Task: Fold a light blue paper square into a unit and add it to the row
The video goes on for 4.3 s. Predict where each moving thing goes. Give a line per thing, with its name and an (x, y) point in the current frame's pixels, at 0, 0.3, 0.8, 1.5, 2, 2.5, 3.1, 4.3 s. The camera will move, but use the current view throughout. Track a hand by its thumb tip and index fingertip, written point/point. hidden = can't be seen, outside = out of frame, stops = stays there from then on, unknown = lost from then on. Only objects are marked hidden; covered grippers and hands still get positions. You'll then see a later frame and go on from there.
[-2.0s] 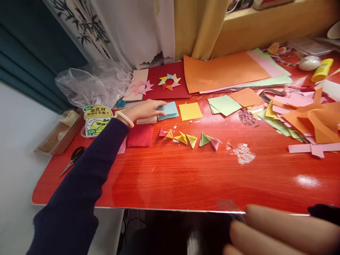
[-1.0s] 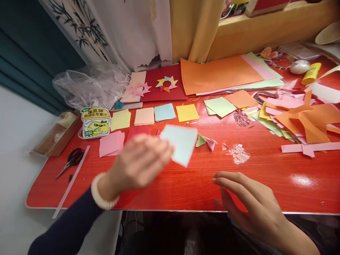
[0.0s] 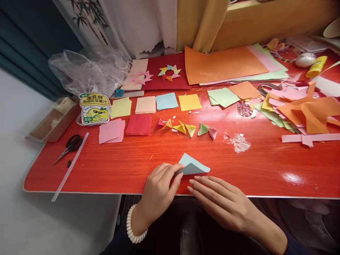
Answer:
light blue paper square: (191, 166) (190, 158) (185, 164) (179, 158) (182, 160) stops
left hand: (180, 174)/(185, 168) (182, 169)/(185, 170) (178, 175)/(180, 171) (176, 177)/(181, 167) (174, 177)/(180, 166) (174, 176)/(180, 165) stops
right hand: (206, 199)/(191, 189) (202, 190)/(188, 177) (201, 191)/(185, 179) (193, 183)/(181, 165) (199, 184)/(185, 169) (202, 184)/(187, 170) (200, 185)/(186, 171) (197, 186)/(184, 171)

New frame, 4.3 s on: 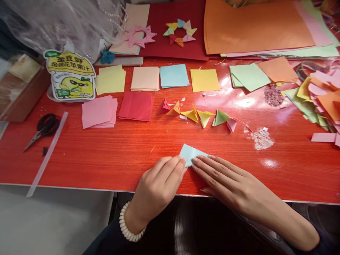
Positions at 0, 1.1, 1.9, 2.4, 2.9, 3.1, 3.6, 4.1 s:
light blue paper square: (190, 154) (190, 154) (189, 157) (190, 157) (194, 155) (198, 156) (199, 173) (198, 167)
left hand: (181, 172)/(186, 161) (187, 174)/(189, 162) (181, 187)/(181, 172) (172, 190)/(175, 175) (188, 170)/(184, 147) (189, 165)/(192, 143) (185, 168)/(200, 165) (187, 179)/(188, 170)
right hand: (206, 186)/(193, 169) (205, 186)/(194, 169) (210, 178)/(199, 166) (227, 176)/(214, 160) (223, 165)/(218, 153) (223, 171)/(217, 160) (224, 182)/(207, 175) (224, 178)/(207, 168)

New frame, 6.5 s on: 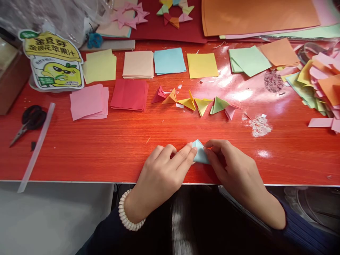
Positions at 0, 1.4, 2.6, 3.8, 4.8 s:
left hand: (186, 162)/(196, 147) (188, 160)/(197, 147) (186, 159)/(197, 146) (198, 185)/(201, 164) (193, 184)/(188, 157)
right hand: (210, 151)/(207, 148) (212, 157)/(209, 146) (209, 180)/(200, 165) (208, 177)/(205, 159) (227, 190)/(222, 175)

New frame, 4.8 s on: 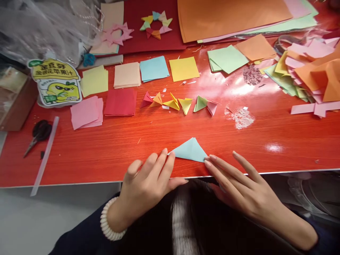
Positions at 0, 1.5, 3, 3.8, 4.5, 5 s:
light blue paper square: (191, 150) (201, 156) (188, 155) (185, 151) stops
left hand: (180, 178)/(174, 153) (199, 171)/(193, 162) (182, 178)/(183, 166) (176, 177)/(184, 167) stops
right hand: (213, 182)/(205, 168) (213, 192)/(202, 187) (195, 174)/(194, 174) (192, 162)/(193, 162) stops

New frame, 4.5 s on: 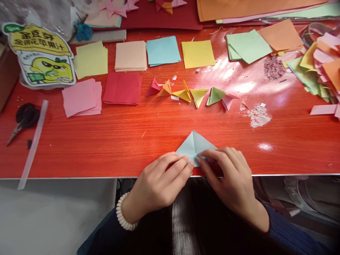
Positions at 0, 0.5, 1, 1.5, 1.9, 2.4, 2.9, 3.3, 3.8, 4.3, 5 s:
light blue paper square: (194, 147) (194, 147) (195, 147) (194, 147) (195, 148) (198, 153) (200, 153) (198, 153) (196, 154) (192, 152) (192, 152)
left hand: (184, 174)/(193, 165) (184, 174)/(193, 165) (183, 175)/(193, 165) (191, 177)/(197, 166) (191, 183)/(195, 167) (188, 176)/(184, 166) (183, 158)/(191, 154) (193, 173)/(192, 153) (187, 175)/(191, 160) (182, 179)/(190, 169) (182, 182)/(191, 174)
right hand: (202, 159)/(203, 157) (202, 159)/(203, 157) (202, 159)/(205, 160) (202, 158)/(204, 156) (204, 159)/(208, 156) (216, 165)/(213, 150) (214, 190)/(204, 182) (218, 183)/(203, 173) (212, 181)/(199, 175) (201, 165)/(198, 166) (200, 163)/(199, 164)

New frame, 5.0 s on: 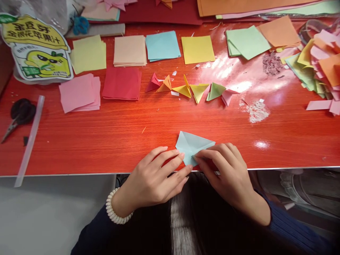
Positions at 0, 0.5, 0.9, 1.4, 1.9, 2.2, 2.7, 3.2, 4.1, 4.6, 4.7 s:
light blue paper square: (192, 147) (194, 148) (195, 148) (198, 151) (200, 150) (199, 150) (197, 147) stops
left hand: (182, 177)/(191, 169) (182, 177)/(191, 168) (182, 177)/(191, 168) (186, 168)/(184, 158) (189, 158)/(192, 151) (189, 166)/(193, 152) (187, 171)/(193, 161) (186, 179)/(193, 168) (185, 180)/(193, 170) (186, 181)/(195, 167) (186, 181)/(197, 168)
right hand: (200, 158)/(199, 159) (205, 170)/(200, 165) (208, 177)/(199, 168) (208, 188)/(198, 178) (220, 174)/(205, 166) (212, 165)/(202, 164) (201, 156)/(204, 152) (211, 161)/(203, 157) (199, 156)/(200, 155) stops

